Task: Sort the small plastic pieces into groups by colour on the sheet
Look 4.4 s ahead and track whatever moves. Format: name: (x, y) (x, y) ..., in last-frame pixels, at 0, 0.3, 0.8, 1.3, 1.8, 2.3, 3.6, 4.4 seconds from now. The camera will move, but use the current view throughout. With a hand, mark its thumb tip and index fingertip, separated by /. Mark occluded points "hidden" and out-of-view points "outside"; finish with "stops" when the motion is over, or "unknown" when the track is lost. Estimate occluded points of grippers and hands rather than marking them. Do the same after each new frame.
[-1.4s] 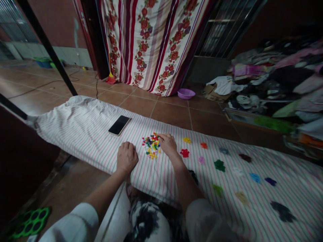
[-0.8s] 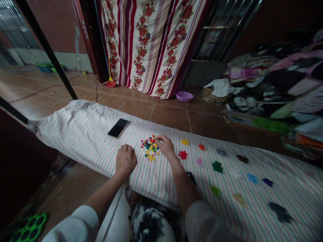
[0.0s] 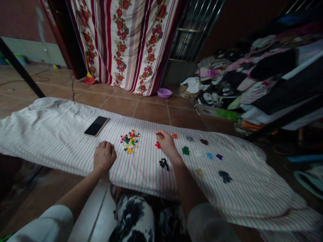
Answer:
small dark green plastic piece: (156, 134) (182, 139) (188, 146) (187, 148) hidden hidden hidden hidden
small lime green plastic piece: hidden hidden hidden hidden hidden hidden (139, 134) (169, 143)
right hand: (159, 137)/(155, 134) (185, 143)/(181, 138) (192, 149)/(187, 147) (191, 149)/(186, 149) (182, 141)/(177, 139) (145, 137)/(139, 135) (141, 135)/(139, 134) (173, 145)/(168, 145)

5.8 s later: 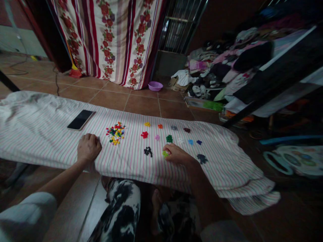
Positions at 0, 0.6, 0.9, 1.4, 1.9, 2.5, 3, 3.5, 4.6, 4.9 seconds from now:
small lime green plastic piece: hidden hidden hidden hidden hidden (121, 123) (127, 123) (149, 128) (165, 149) (165, 149)
right hand: (169, 158)/(164, 154) (167, 153)/(165, 153) (156, 139)/(153, 142) (128, 126)/(123, 123) (124, 124)/(121, 122) (122, 122)/(121, 123) (128, 124)/(127, 123) (151, 130)/(147, 128) (170, 152)/(166, 154) (170, 151)/(165, 152)

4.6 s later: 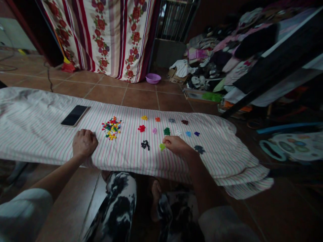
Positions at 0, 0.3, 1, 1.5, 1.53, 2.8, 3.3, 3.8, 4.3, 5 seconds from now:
small lime green plastic piece: hidden hidden hidden hidden hidden (117, 126) (117, 125) (126, 126) (151, 129) (162, 141)
right hand: (168, 144)/(164, 146) (168, 143)/(163, 145) (167, 143)/(161, 144) (157, 135)/(155, 139) (155, 135)/(153, 138) (120, 127)/(117, 128) (120, 127)/(118, 127) (130, 129)/(125, 129) (155, 131)/(150, 130) (166, 141)/(161, 143)

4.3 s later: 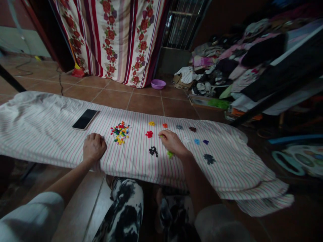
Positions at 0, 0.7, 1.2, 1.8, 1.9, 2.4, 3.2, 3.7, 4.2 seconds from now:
small lime green plastic piece: (159, 136) (169, 148) (168, 148) hidden hidden hidden hidden hidden hidden
small lime green plastic piece: hidden hidden hidden hidden hidden hidden (121, 132) (119, 131) (131, 131)
right hand: (163, 137)/(158, 137) (174, 149)/(168, 150) (175, 150)/(167, 150) (166, 141)/(161, 141) (160, 139)/(155, 140) (127, 135)/(122, 134) (123, 133)/(123, 134) (121, 133)/(120, 133) (133, 133)/(131, 132)

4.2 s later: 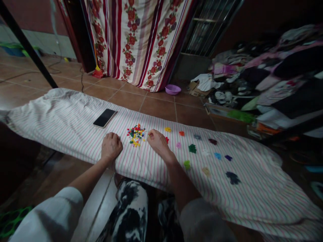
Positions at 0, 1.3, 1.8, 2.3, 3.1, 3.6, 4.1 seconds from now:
small lime green plastic piece: (148, 135) (191, 166) (190, 166) (191, 165) hidden hidden hidden
right hand: (150, 138)/(148, 136) (196, 170)/(190, 168) (194, 169)/(189, 167) (195, 168)/(191, 168) (188, 172)/(190, 162) (182, 166)/(184, 160) (182, 167)/(183, 159)

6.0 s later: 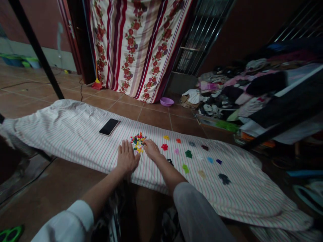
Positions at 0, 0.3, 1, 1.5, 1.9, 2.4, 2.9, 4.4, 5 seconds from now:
small dark green plastic piece: (143, 143) (143, 144) (147, 150) (160, 153) (174, 154) (188, 153) (199, 153) (190, 153) hidden
left hand: (138, 154)/(130, 143) (138, 153)/(131, 143) (137, 152)/(131, 145) (133, 152)/(133, 149) (134, 153)/(134, 152) (134, 153)/(133, 151) (133, 153)/(133, 150) stops
right hand: (145, 147)/(141, 144) (144, 146)/(142, 145) (148, 151)/(148, 150) (161, 157)/(159, 154) (175, 155)/(174, 153) (190, 155)/(188, 152) (199, 153)/(197, 149) (194, 157)/(188, 151) (194, 155)/(189, 150)

